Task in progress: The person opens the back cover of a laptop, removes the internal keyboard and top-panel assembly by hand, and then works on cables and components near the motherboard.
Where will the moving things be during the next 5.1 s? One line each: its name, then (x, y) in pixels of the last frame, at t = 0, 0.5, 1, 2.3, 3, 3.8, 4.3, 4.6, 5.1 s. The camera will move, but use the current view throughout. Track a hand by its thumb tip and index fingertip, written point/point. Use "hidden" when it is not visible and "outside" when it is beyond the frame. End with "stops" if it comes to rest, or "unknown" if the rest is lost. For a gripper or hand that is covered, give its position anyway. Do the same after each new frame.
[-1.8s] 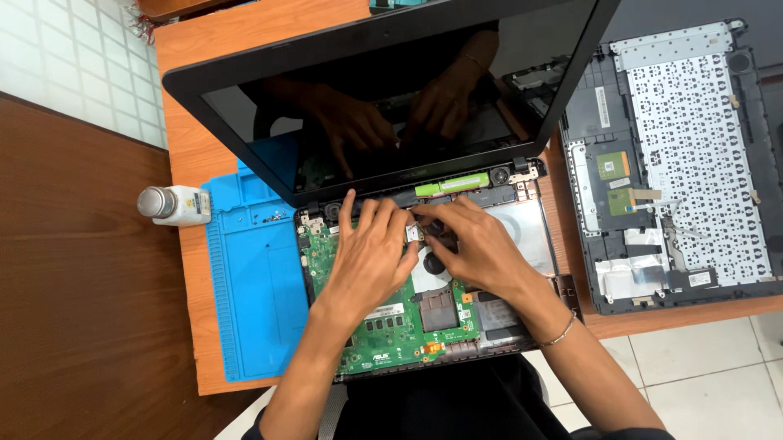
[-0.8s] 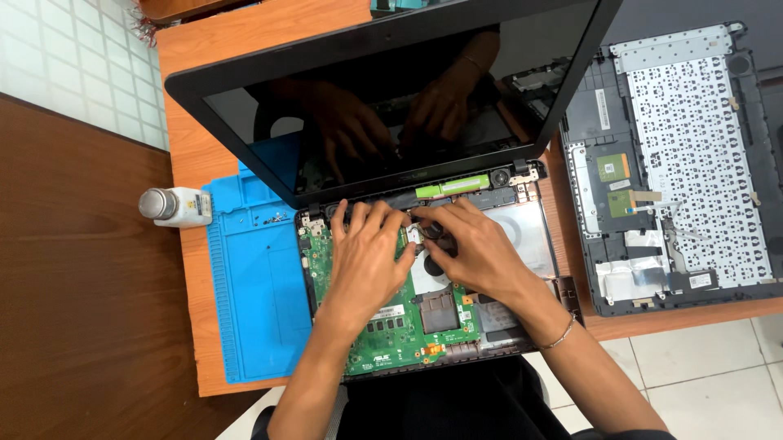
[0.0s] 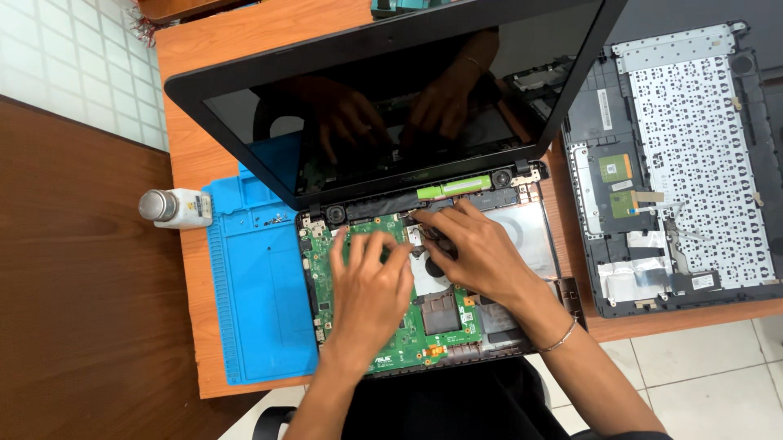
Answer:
left hand: (406, 263)/(410, 247) (429, 282)/(415, 250) (432, 284)/(416, 252) stops
right hand: (429, 245)/(418, 215) (428, 245)/(423, 228) (430, 245)/(429, 224) (428, 246)/(427, 226) (429, 246)/(428, 226) (435, 245)/(432, 228) (437, 247)/(429, 225) stops

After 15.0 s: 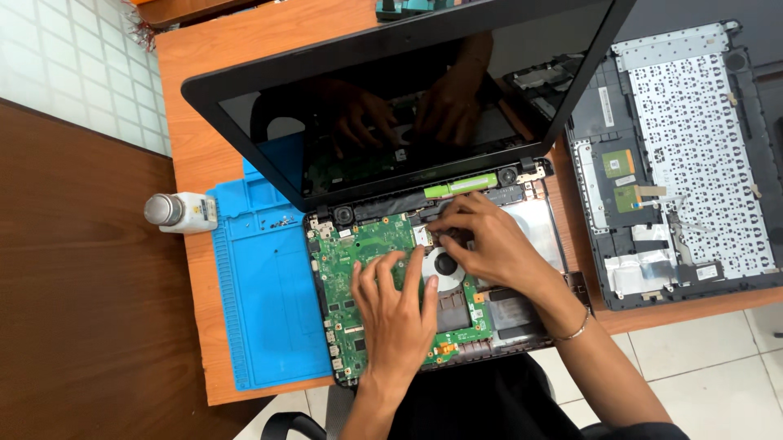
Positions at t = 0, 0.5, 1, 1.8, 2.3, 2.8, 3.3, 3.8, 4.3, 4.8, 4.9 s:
left hand: (435, 280)/(420, 250) (432, 275)/(421, 247) (430, 276)/(421, 248) (428, 276)/(423, 249) (427, 277)/(423, 248) (430, 277)/(421, 246) (422, 272)/(423, 247) (418, 263)/(413, 236) stops
right hand: (444, 244)/(434, 230) (447, 238)/(443, 223) (431, 241)/(422, 222) (432, 235)/(423, 217) (442, 224)/(434, 219) (454, 243)/(446, 228) (454, 245)/(441, 231) (454, 255)/(433, 242) (453, 249)/(433, 231) (434, 241)/(436, 229) (434, 242)/(435, 228)

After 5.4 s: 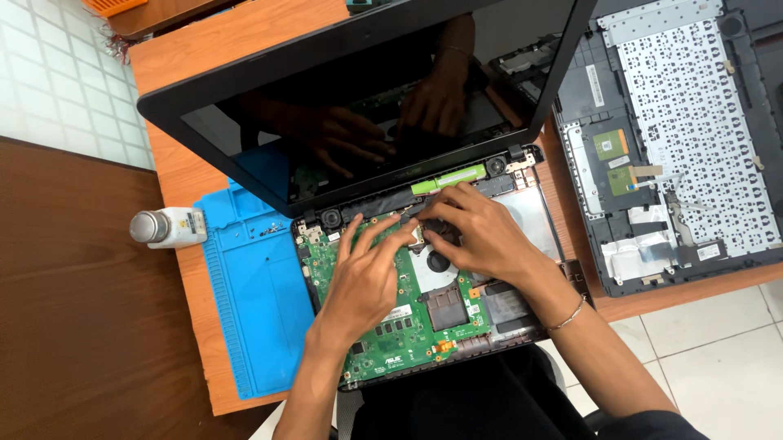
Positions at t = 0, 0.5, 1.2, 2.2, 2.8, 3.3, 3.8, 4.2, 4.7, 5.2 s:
left hand: (385, 261)/(412, 225) (384, 260)/(407, 239) (394, 256)/(408, 233) (402, 249)/(412, 225) (397, 263)/(408, 238) (401, 257)/(410, 230) (403, 256)/(415, 228) (398, 254)/(414, 224) (393, 250)/(416, 225) (388, 257)/(416, 225)

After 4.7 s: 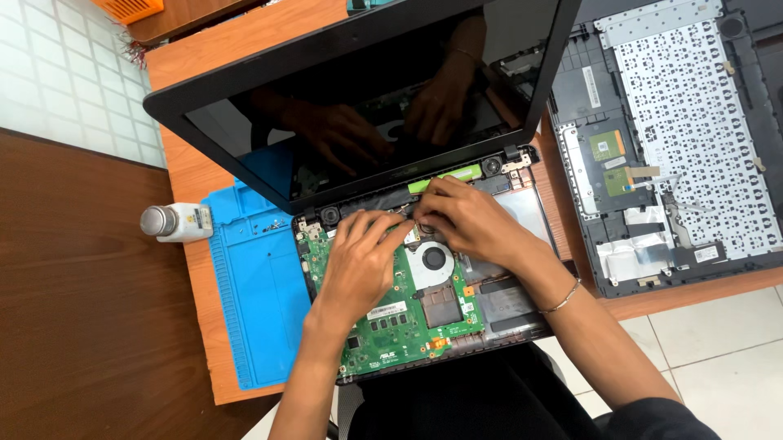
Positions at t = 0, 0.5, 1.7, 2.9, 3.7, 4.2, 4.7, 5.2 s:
left hand: (386, 247)/(409, 222) (381, 253)/(409, 223) (391, 252)/(406, 221) (394, 257)/(406, 215) (398, 255)/(406, 217) (395, 265)/(390, 241) (392, 255)/(405, 215) (388, 252)/(404, 214)

